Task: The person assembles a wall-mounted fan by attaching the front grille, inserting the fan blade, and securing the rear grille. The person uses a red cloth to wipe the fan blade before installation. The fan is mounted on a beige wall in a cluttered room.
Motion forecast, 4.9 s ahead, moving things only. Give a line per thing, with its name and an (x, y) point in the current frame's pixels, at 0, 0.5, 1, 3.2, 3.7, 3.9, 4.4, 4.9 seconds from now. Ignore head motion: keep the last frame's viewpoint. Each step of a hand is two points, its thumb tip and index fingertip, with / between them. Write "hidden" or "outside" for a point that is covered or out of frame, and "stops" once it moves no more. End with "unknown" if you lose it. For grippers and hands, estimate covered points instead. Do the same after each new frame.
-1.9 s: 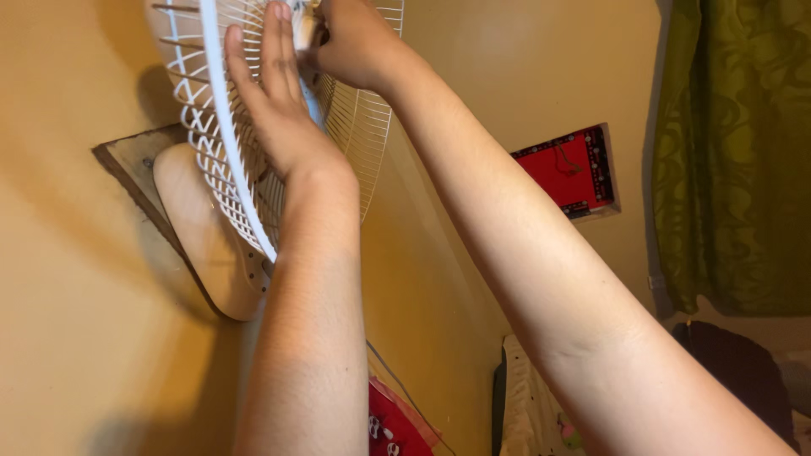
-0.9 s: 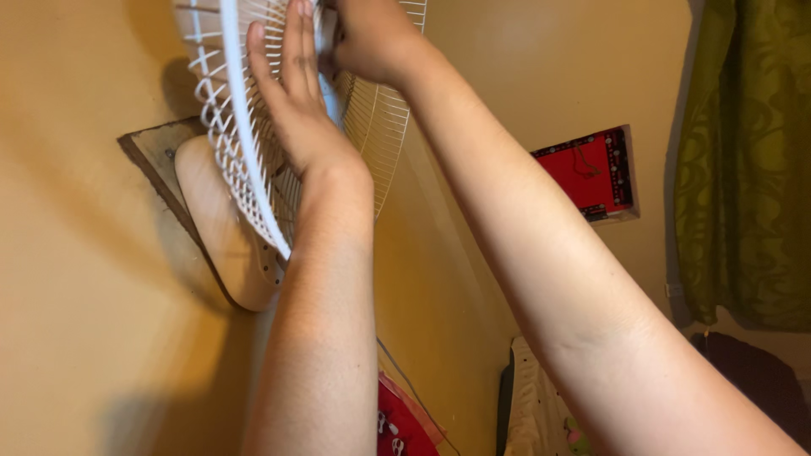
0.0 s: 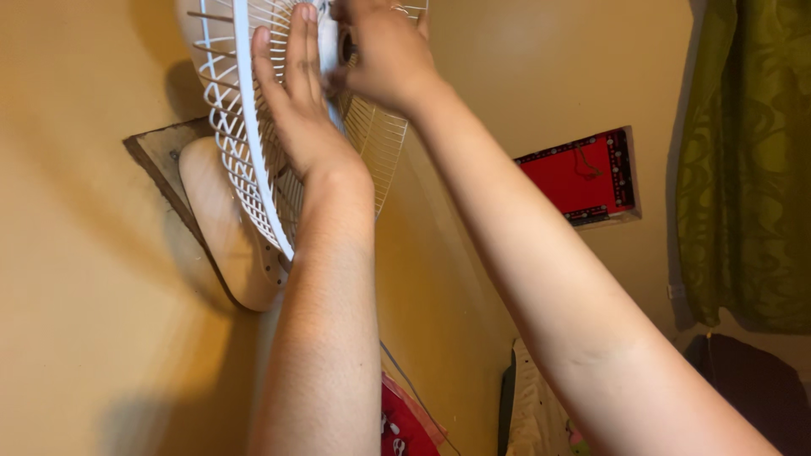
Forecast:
white wire rear fan grille: (304, 76) (306, 75) (319, 81) (311, 81) (319, 80) (322, 79) (327, 76) (331, 76)
white plastic lock nut: (331, 42) (330, 31) hidden hidden hidden (342, 31) (346, 29) (346, 26)

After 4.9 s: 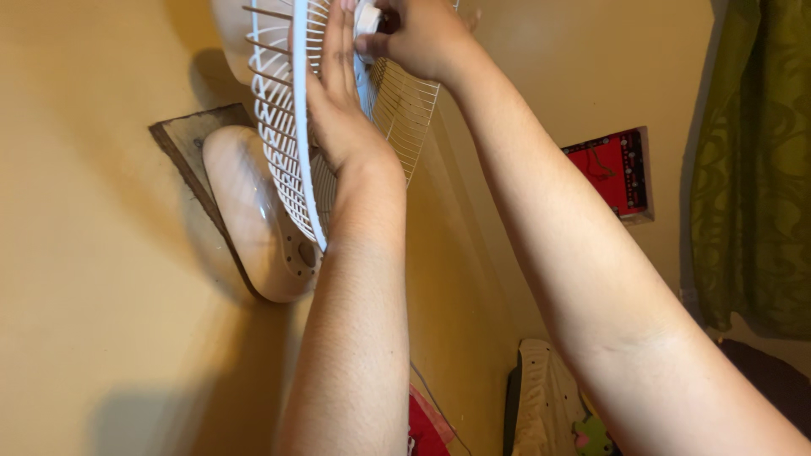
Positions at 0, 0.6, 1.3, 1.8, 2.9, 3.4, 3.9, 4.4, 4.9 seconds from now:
white plastic lock nut: (367, 20) (368, 28) (373, 14) (368, 37) (371, 33) (368, 31) (377, 39) stops
left hand: (353, 124)/(350, 39) (346, 112)/(348, 19) (350, 117)/(352, 29) (344, 115)/(348, 27) (344, 122)/(354, 31) (345, 110)/(350, 14) (355, 111)/(357, 19) (358, 116)/(356, 26) (364, 117)/(357, 27)
right hand: (361, 53)/(370, 10) (377, 61)/(382, 5) (368, 40)/(384, 7) (370, 66)/(380, 14) (371, 58)/(378, 2) (387, 56)/outside (384, 58)/(390, 4) (384, 64)/(391, 17) (386, 63)/(393, 15)

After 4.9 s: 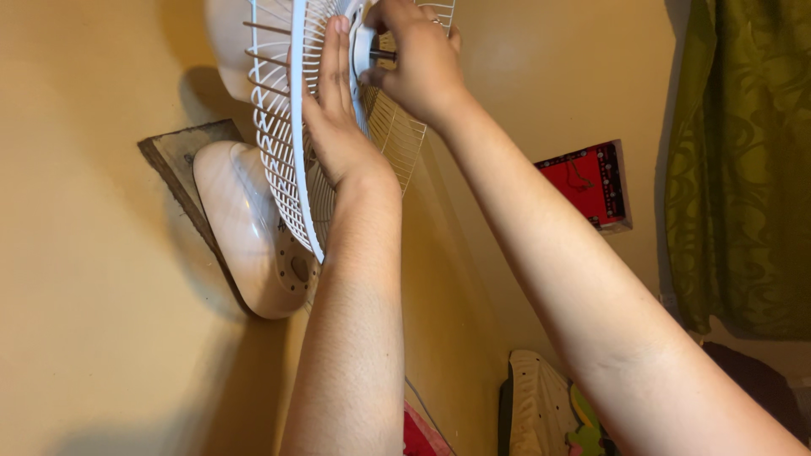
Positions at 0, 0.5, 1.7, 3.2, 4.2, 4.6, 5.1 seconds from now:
left hand: (350, 130)/(341, 42) (351, 133)/(342, 49) (347, 140)/(343, 53) stops
right hand: (371, 78)/(377, 30) (369, 76)/(386, 37) (372, 83)/(375, 30) (370, 92)/(378, 33) (371, 95)/(380, 33) (369, 85)/(377, 29) (359, 74)/(377, 34)

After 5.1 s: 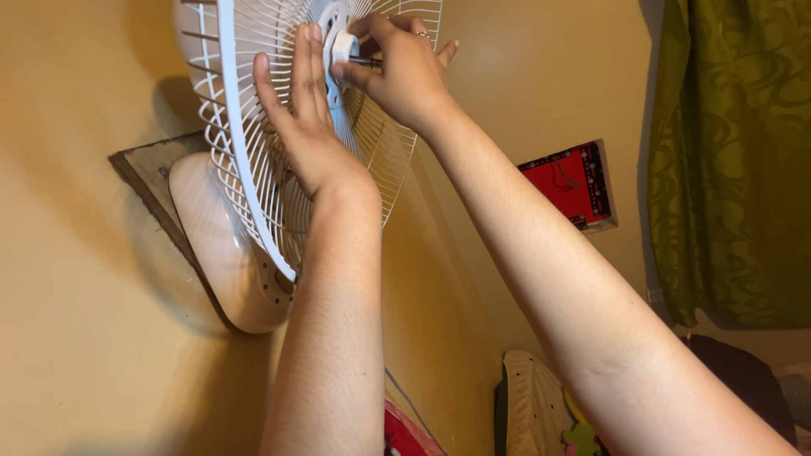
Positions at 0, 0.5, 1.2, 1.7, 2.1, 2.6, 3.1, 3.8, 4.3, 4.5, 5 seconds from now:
white wire rear fan grille: (314, 89) (329, 95) (353, 84) (352, 85) (351, 84) (345, 78) (377, 83) (446, 268) outside outside hidden
white plastic lock nut: (345, 49) (359, 59) (400, 51) (399, 83) (388, 115) (358, 76) (379, 73) (445, 303) outside outside hidden
left hand: (331, 150)/(321, 60) (324, 166)/(318, 74) (316, 139)/(334, 55) (317, 139)/(330, 49) (312, 138)/(326, 51) (325, 128)/(313, 55) (263, 155)/(171, 119) (297, 262)/(287, 271) outside outside unknown
right hand: (340, 77)/(356, 37) (360, 84)/(367, 29) (392, 52)/(405, 28) (414, 58)/(401, 65) (389, 82)/(384, 92) (341, 73)/(338, 72) (362, 68)/(357, 80) (431, 290)/(426, 298) outside outside unknown

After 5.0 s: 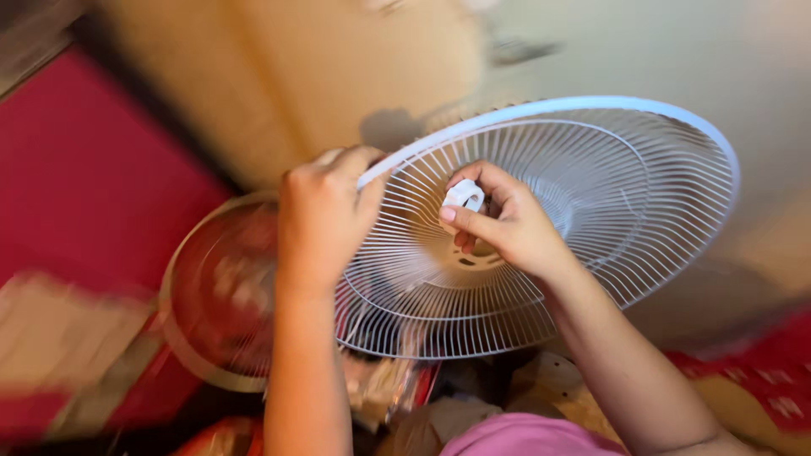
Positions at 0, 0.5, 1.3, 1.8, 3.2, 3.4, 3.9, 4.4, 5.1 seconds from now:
white wire rear fan grille: (507, 231) (197, 330) (260, 286) (248, 284) (248, 284) (248, 284) hidden hidden hidden
white plastic lock nut: (464, 198) (275, 262) (326, 290) (285, 275) hidden hidden hidden hidden hidden
left hand: (382, 165)/(378, 159) (90, 305)/(77, 311) (196, 340)/(202, 347) (225, 284)/(207, 280) (332, 258)/(333, 251) (396, 252)/(398, 244) (754, 296)/(768, 272) unknown
right hand: (445, 213)/(450, 195) (261, 276)/(268, 264) (326, 290)/(328, 279) (291, 276)/(287, 266) (345, 253)/(343, 247) (409, 245)/(407, 237) (794, 286)/(810, 275) unknown

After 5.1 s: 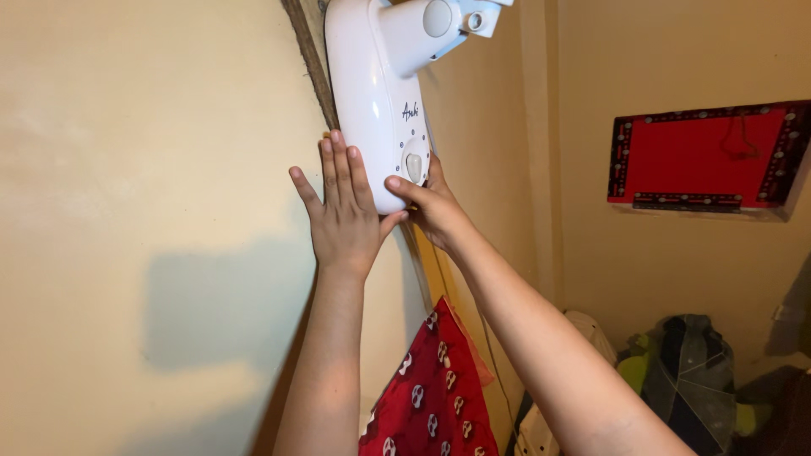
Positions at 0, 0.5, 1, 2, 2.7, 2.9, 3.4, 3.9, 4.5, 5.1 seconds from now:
left hand: (403, 216)/(347, 149) (409, 212)/(353, 141) (404, 215)/(360, 143) (418, 197)/(376, 131) (416, 200)/(381, 135) (416, 203)/(380, 139) (455, 145)/(400, 91) (444, 40)/outside (452, 30)/outside (450, 25)/outside
right hand: (392, 178)/(416, 145) (398, 171)/(416, 131) (376, 165)/(432, 96) (393, 157)/(441, 84) (396, 162)/(444, 86) (396, 165)/(446, 94) (491, 102)/(499, 101) (530, 78)/(536, 82) (499, 78)/(502, 82) (498, 84)/(501, 91)

